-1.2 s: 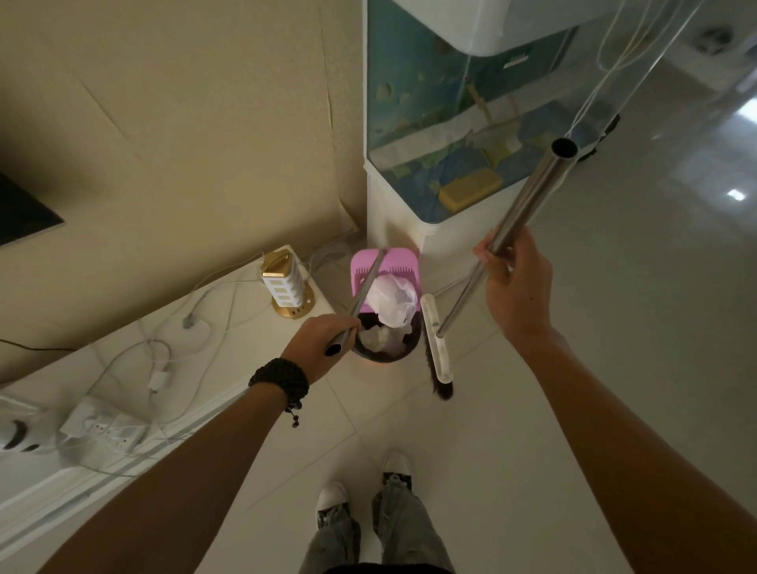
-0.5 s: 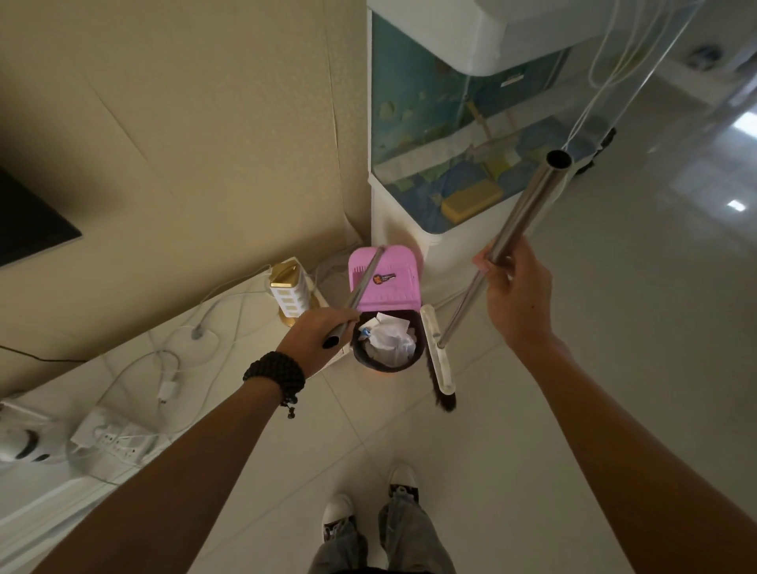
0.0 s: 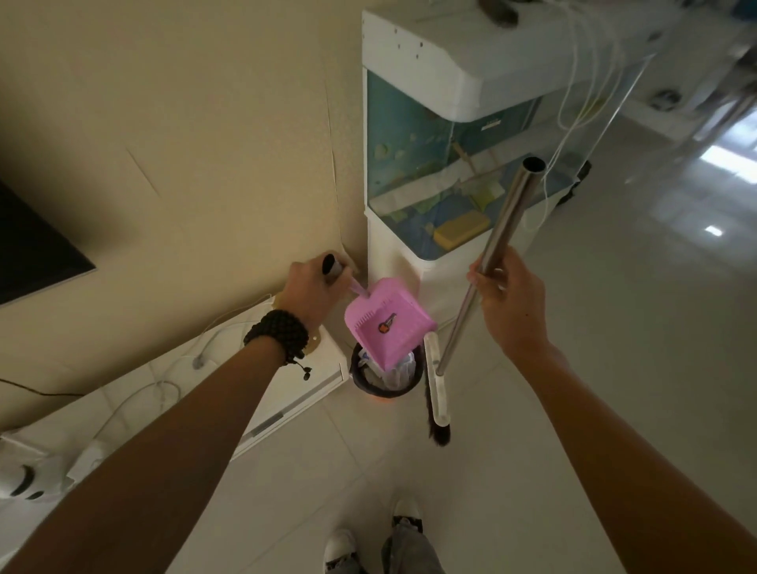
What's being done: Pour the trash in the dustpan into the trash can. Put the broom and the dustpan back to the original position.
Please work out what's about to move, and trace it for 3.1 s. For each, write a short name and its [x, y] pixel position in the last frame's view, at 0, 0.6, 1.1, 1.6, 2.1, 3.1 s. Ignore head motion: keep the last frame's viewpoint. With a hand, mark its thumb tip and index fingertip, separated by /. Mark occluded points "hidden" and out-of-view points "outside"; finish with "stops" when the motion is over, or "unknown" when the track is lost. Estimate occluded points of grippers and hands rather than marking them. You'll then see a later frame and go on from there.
pink dustpan with metal handle: [388, 321] [451, 391] [557, 382] [546, 305] [532, 280] [492, 286]
white broom with metal handle: [470, 298] [547, 330] [625, 296] [574, 237] [543, 226] [498, 247]
left hand: [345, 267]/[347, 271] [433, 266]/[420, 288] [516, 261]/[511, 282] [498, 234]/[498, 247] [497, 231]/[491, 242] [459, 253]/[453, 257]
right hand: [472, 272]/[479, 264] [564, 280]/[575, 282] [636, 241]/[631, 243] [570, 203]/[569, 207] [533, 199]/[531, 204] [487, 230]/[489, 233]

